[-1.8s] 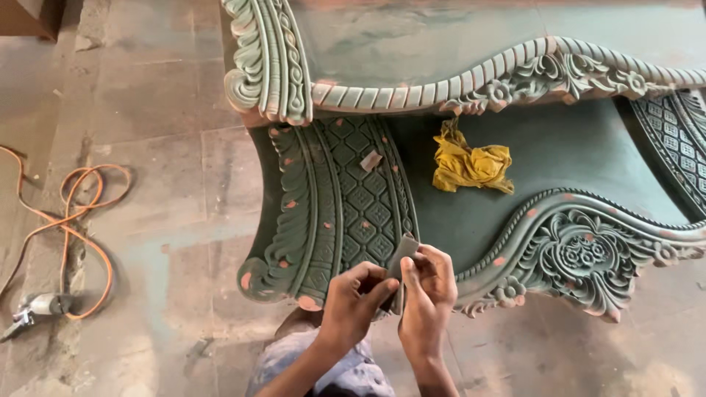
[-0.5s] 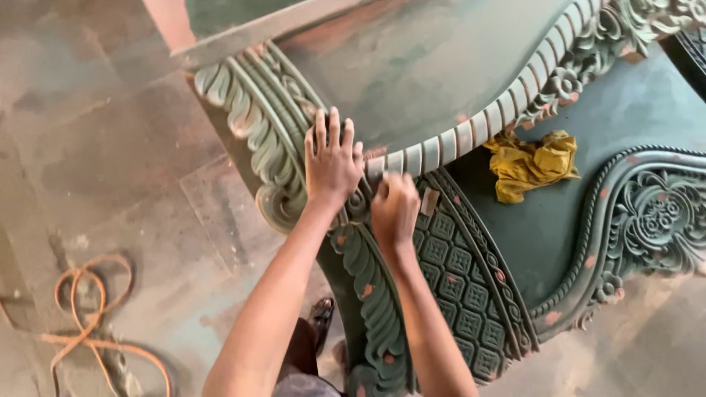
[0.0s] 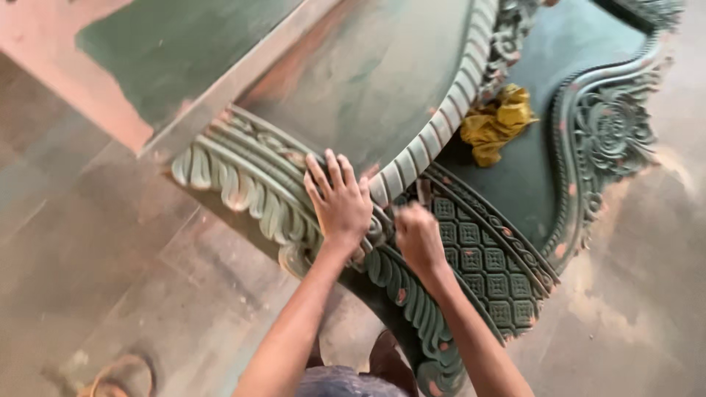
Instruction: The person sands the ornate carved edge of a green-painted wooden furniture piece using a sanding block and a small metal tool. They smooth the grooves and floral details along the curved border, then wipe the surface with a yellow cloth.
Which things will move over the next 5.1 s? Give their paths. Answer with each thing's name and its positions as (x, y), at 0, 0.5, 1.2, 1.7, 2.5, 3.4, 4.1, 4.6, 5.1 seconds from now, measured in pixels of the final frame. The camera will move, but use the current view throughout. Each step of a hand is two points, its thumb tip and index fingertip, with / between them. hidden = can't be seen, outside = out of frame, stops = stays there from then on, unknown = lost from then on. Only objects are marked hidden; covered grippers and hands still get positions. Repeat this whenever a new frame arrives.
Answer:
small folded dark gray sandpaper: (395, 211) (396, 191) (379, 181) (394, 229) (389, 216) (383, 215) (398, 178) (391, 152) (424, 227)
left hand: (363, 180)/(338, 157) (365, 182)/(344, 158) (365, 187)/(347, 165) (368, 189)/(355, 170) (341, 185)/(342, 171) (338, 185)/(340, 169) (366, 180)/(368, 168) (367, 179)/(368, 170) (387, 204)/(396, 174)
right hand: (396, 210)/(394, 207) (395, 185)/(395, 176) (384, 187)/(380, 172) (397, 234)/(393, 216) (397, 223)/(394, 207) (389, 218)/(382, 213) (400, 171)/(398, 162) (398, 164)/(396, 153) (419, 230)/(422, 219)

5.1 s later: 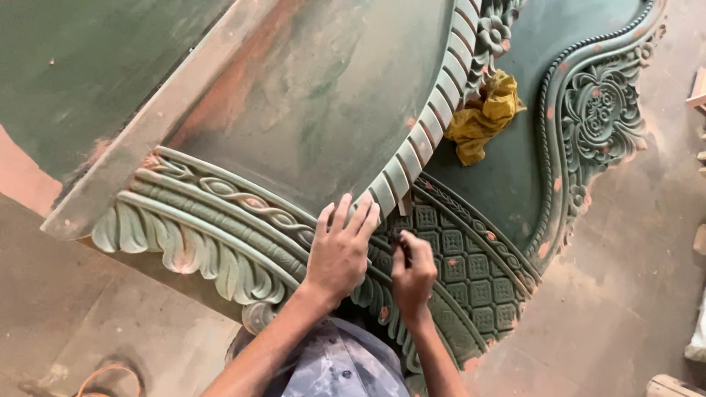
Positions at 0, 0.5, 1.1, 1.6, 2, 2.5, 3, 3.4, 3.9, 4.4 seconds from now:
small folded dark gray sandpaper: (405, 248) (395, 200) (381, 169) (412, 221) (393, 157) (405, 187) (398, 161) (398, 174) (390, 153) (398, 162)
left hand: (364, 238)/(372, 204) (367, 235)/(374, 202) (371, 211)/(370, 184) (400, 49)/(397, 43) unknown
right hand: (400, 250)/(403, 239) (393, 193)/(392, 181) (388, 183)/(385, 168) (415, 237)/(418, 222) (405, 180)/(403, 163) (415, 201)/(410, 181) (404, 180)/(403, 159) (406, 198)/(405, 181) (397, 167)/(395, 154) (402, 177)/(398, 156)

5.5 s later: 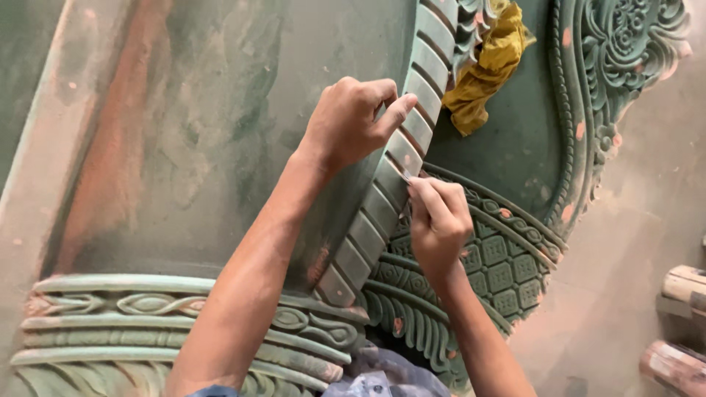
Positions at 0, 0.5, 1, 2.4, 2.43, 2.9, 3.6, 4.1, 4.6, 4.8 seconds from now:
small folded dark gray sandpaper: (408, 180) (424, 205) (389, 158) (383, 154) (388, 158) (407, 187) (417, 148) (440, 188) (432, 160) (432, 158)
left hand: (413, 99)/(386, 113) (412, 96)/(385, 110) (411, 90)/(384, 109) (403, 82)/(379, 106) stops
right hand: (410, 176)/(412, 168) (429, 210)/(429, 200) (395, 169)/(387, 155) (392, 162)/(386, 152) (395, 166)/(388, 153) (414, 192)/(412, 181) (419, 144)/(413, 129) (443, 188)/(441, 173) (428, 156)/(433, 147) (429, 159)/(432, 149)

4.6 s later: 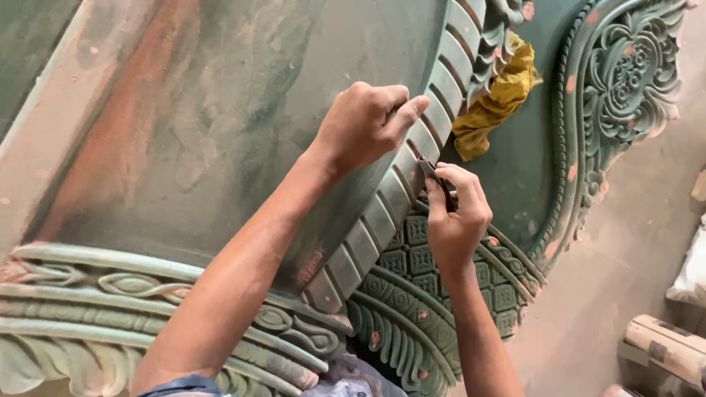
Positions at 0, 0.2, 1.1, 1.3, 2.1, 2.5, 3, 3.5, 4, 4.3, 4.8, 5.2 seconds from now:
small folded dark gray sandpaper: (435, 180) (435, 178) (426, 177) (428, 177) (414, 145) (416, 119) (416, 144) (435, 211) (431, 140) (440, 152) (424, 126) (434, 151)
left hand: (422, 100)/(391, 123) (422, 100)/(390, 125) (425, 102)/(392, 124) (425, 102)/(395, 125) (424, 103)/(396, 122) (420, 91)/(396, 115) (413, 80)/(390, 110) (426, 51)/(406, 76) outside outside outside outside
right hand: (432, 176)/(438, 168) (432, 179)/(437, 170) (419, 172)/(430, 163) (411, 172)/(428, 160) (421, 152)/(425, 150) (410, 143)/(412, 138) (410, 141)/(414, 140) (435, 203)/(437, 195) (436, 149)/(443, 131) (439, 157)/(451, 132) (435, 145)/(439, 130) (441, 157)/(443, 142)

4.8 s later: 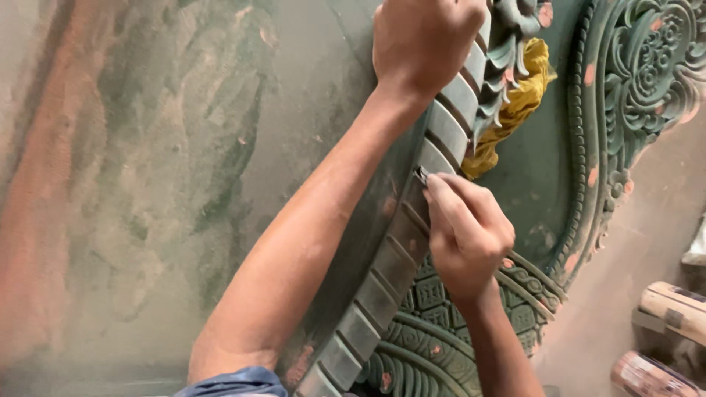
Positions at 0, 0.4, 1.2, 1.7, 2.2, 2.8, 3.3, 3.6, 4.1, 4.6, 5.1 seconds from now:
small folded dark gray sandpaper: (422, 176) (437, 203) (438, 202) (409, 172) (415, 166) (447, 205) (439, 144) (434, 139) (442, 149) (413, 122) (430, 158)
left hand: outside/(459, 5) outside outside/(447, 9) outside outside outside/(446, 3) outside/(451, 9) outside/(445, 10) outside/(457, 12) (454, 1)/(440, 15) outside
right hand: (438, 198)/(441, 184) (446, 207)/(446, 195) (454, 216)/(458, 201) (432, 197)/(419, 169) (427, 181)/(419, 157) (459, 221)/(451, 193) (456, 165)/(457, 143) (455, 152)/(453, 126) (445, 152)/(439, 127) (437, 154)/(423, 135) (455, 185)/(456, 173)

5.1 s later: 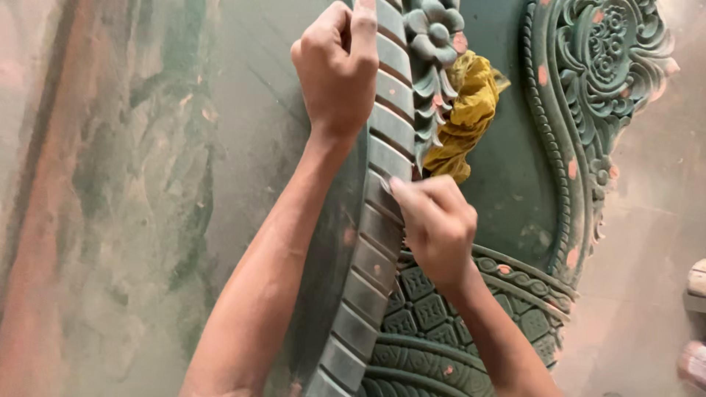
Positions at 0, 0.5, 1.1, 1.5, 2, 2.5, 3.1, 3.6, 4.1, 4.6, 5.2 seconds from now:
small folded dark gray sandpaper: (387, 184) (396, 154) (395, 151) (387, 143) (359, 130) (377, 139) (416, 170) (418, 162) (436, 184) (418, 132) (415, 72)
left hand: outside/(353, 49) (399, 32)/(374, 48) (393, 111)/(394, 27) (395, 73)/(394, 24) (383, 24)/(385, 8) (380, 15)/(383, 4) (383, 19)/(385, 6) (386, 18)/(386, 16) (387, 18)/(388, 5) (391, 20)/(387, 24) (390, 24)/(387, 30)
right hand: (416, 206)/(412, 195) (414, 173)/(412, 158) (406, 162)/(391, 142) (399, 151)/(388, 129) (396, 161)/(377, 136) (400, 163)/(383, 138) (426, 176)/(414, 164) (423, 165)/(421, 150) (438, 181)/(434, 165) (419, 134)/(424, 133) (418, 65)/(420, 63)

